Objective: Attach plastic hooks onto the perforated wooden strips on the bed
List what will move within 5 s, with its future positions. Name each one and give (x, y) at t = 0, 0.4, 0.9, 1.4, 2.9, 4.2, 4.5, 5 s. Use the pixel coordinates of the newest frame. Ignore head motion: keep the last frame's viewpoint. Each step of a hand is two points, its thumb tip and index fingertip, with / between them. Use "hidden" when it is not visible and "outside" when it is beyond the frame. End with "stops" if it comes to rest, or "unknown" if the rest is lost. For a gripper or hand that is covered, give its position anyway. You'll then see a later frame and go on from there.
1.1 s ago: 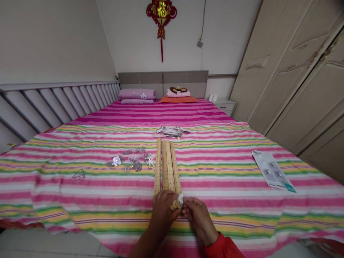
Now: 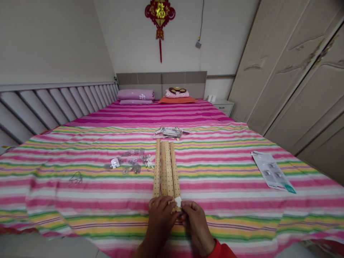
white plastic hook: (178, 202) (178, 202) (179, 202) (179, 205) (178, 191) stops
left hand: (178, 209)/(177, 203) (177, 211)/(176, 201) (178, 211)/(177, 199) (180, 211)/(179, 198) (147, 168)/(149, 168) (175, 196)/(173, 196) (179, 187)/(175, 186) (176, 193)/(180, 191)
right hand: (181, 200)/(183, 207) (180, 200)/(184, 207) (180, 199)/(183, 208) (179, 196)/(185, 207) (186, 191)/(187, 196) (177, 192)/(177, 189) (178, 193)/(179, 190) (180, 189)/(179, 186)

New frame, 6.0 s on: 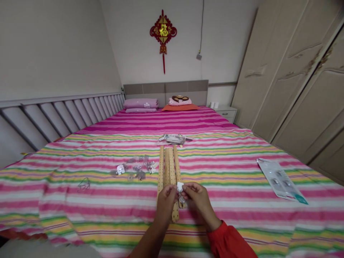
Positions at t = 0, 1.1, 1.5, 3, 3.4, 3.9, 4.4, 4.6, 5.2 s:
white plastic hook: hidden hidden hidden (152, 170) (156, 169) (177, 178) (180, 176) (180, 175) (179, 173)
left hand: (179, 185)/(179, 189) (175, 182)/(177, 183) (175, 183)/(178, 183) (149, 172)/(149, 173) (154, 171)/(154, 176) (173, 182)/(173, 186) (176, 175)/(177, 177) (178, 172)/(178, 172) (175, 172)/(176, 171)
right hand: (182, 185)/(183, 186) (182, 182)/(183, 183) (182, 182)/(183, 183) (182, 180)/(186, 184) (184, 178)/(186, 183) (178, 179)/(180, 181) (182, 174)/(183, 177) (182, 173)/(183, 175) (180, 172)/(181, 173)

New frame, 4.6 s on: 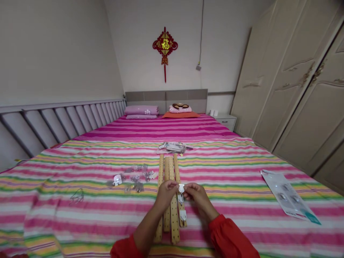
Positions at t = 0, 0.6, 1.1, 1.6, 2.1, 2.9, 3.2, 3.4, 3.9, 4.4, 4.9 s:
white plastic hook: hidden hidden hidden hidden hidden (149, 175) (148, 175) (149, 178) (156, 194) (156, 199) (159, 199)
white plastic hook: hidden hidden hidden hidden hidden hidden hidden hidden (154, 188) (152, 195) (151, 195)
left hand: (179, 185)/(178, 184) (176, 184)/(177, 183) (175, 184)/(177, 183) (175, 186)/(177, 184) (160, 176)/(162, 176) (148, 176)/(148, 176) (145, 180)/(147, 177) (149, 189)/(152, 184) (150, 199)/(154, 191) (153, 199)/(149, 200) (154, 196)/(156, 193)
right hand: (183, 186)/(184, 188) (181, 184)/(182, 185) (181, 184)/(183, 186) (180, 184)/(183, 187) (182, 180)/(184, 187) (184, 180)/(185, 187) (181, 180)/(185, 186) (169, 181)/(171, 187) (156, 191)/(157, 190) (158, 197)/(156, 196) (161, 197)/(156, 196)

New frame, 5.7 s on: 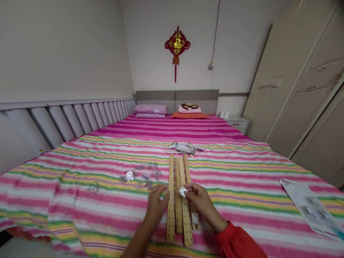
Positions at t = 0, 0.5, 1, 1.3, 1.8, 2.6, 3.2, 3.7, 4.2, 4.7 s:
white plastic hook: (183, 191) (190, 194) (191, 183) (191, 177) (191, 176) (190, 177) (190, 178) stops
perforated wooden strip: (189, 178) (189, 178) (189, 178) (189, 178) (189, 178) (189, 178) (189, 178) (189, 178) (189, 178) (203, 190)
left hand: (168, 194)/(170, 187) (189, 190)/(189, 191) (192, 182)/(188, 183) (192, 175)/(189, 177) (190, 174)/(187, 178) (186, 176)/(186, 177) (186, 176)/(185, 176) (185, 175)/(186, 176) (188, 186)/(191, 191) unknown
right hand: (183, 191)/(183, 187) (191, 194)/(186, 182) (194, 181)/(192, 175) (195, 175)/(195, 178) (192, 173)/(194, 175) (191, 173)/(193, 176) (190, 174)/(193, 176) (191, 174)/(193, 179) (195, 177)/(193, 180) (195, 179)/(193, 182)

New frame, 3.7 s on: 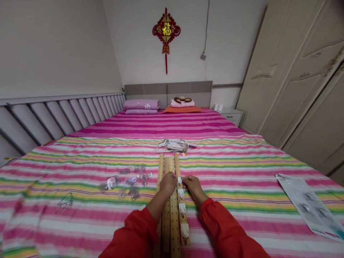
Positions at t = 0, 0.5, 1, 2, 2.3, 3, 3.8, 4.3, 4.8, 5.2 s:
white plastic hook: (185, 230) (185, 230) (188, 233) outside stops
white plastic hook: (182, 209) (182, 209) (184, 210) (198, 228) stops
white plastic hook: (181, 193) (181, 193) (183, 195) (195, 208) stops
white plastic hook: (180, 181) (179, 181) (181, 183) (192, 192) stops
white plastic hook: (141, 211) (141, 211) (141, 211) (141, 212) (142, 212) (159, 211) (185, 210) (190, 201) (188, 210) (190, 211)
perforated wooden strip: (181, 200) (181, 200) (185, 205) (193, 205) stops
left hand: (175, 178)/(176, 179) (177, 191)/(182, 197) unknown
right hand: (182, 177)/(184, 182) (185, 180)/(183, 183) (185, 184)/(184, 187) (202, 202)/(201, 203) (182, 217)/(184, 222) (174, 229)/(171, 226) (189, 209)/(187, 211) (194, 203)/(194, 202) (191, 208)/(191, 206) (192, 204)/(191, 202)

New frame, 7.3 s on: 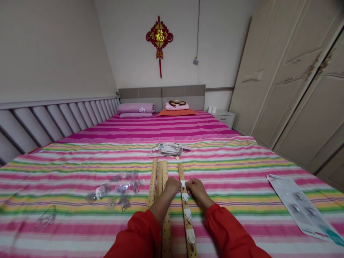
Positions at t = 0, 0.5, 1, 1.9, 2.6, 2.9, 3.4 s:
clear plastic hook: hidden hidden hidden (140, 181) (143, 196) (141, 203) (142, 208)
right hand: (186, 183)/(188, 186) (185, 182)/(188, 187) (189, 180)/(189, 188) (189, 181)/(188, 187) (150, 194)/(152, 196) (143, 201)/(146, 203) (143, 208)/(147, 206)

